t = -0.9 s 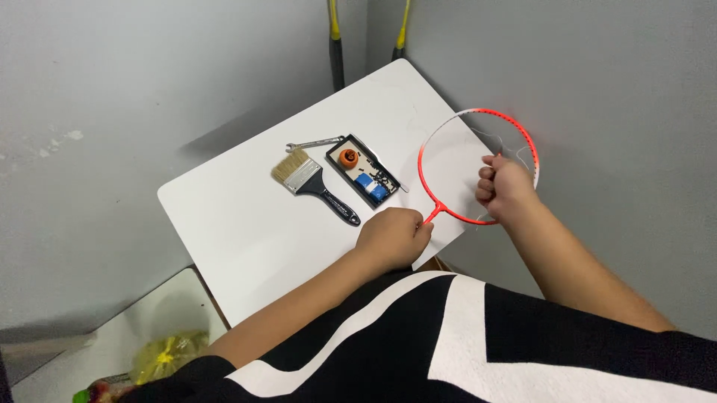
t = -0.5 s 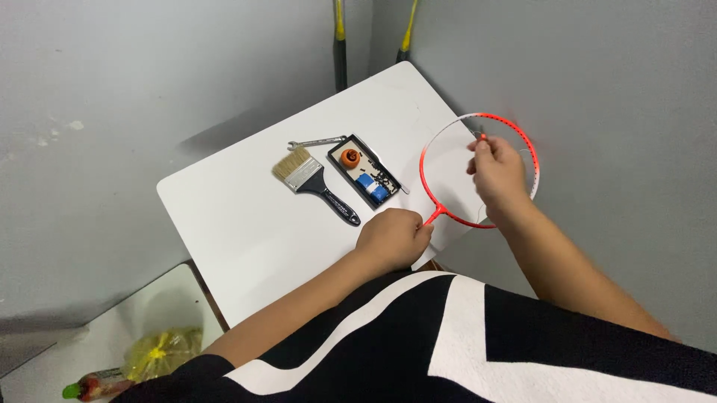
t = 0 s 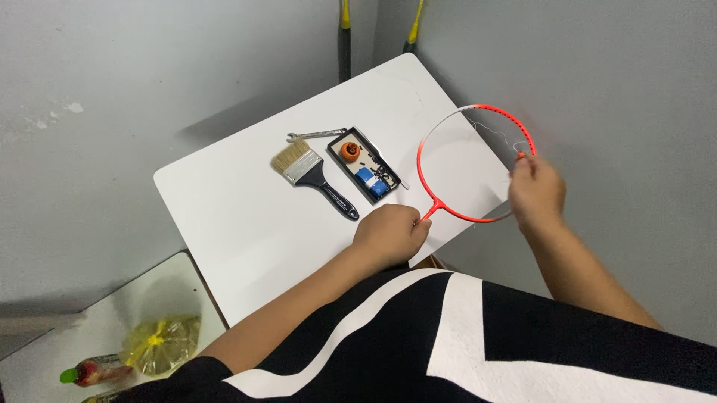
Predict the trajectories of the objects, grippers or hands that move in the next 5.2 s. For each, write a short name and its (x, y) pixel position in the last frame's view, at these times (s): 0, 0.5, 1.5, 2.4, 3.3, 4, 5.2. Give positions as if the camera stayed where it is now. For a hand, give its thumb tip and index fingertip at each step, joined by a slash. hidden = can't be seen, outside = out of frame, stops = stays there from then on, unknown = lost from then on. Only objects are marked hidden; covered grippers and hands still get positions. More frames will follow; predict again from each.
small red-handled awl: (521, 156) (503, 153) (504, 154) (500, 146) (512, 146) (527, 136) (514, 137)
right hand: (523, 161)/(520, 164) (498, 156)/(487, 162) (508, 141)/(499, 147) (514, 131)/(505, 131) (515, 141)/(512, 139) (528, 134)/(521, 131) (524, 136)/(511, 129)

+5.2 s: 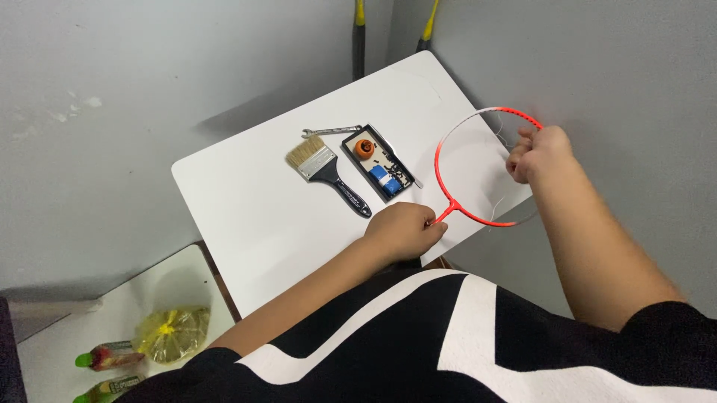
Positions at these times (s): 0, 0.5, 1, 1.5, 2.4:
small red-handled awl: (529, 141) (530, 145) (514, 167) (498, 167) (468, 167)
right hand: (538, 140)/(526, 133) (540, 139)/(532, 131) (514, 154)/(511, 151) (473, 186)/(462, 192) (467, 168)/(465, 168)

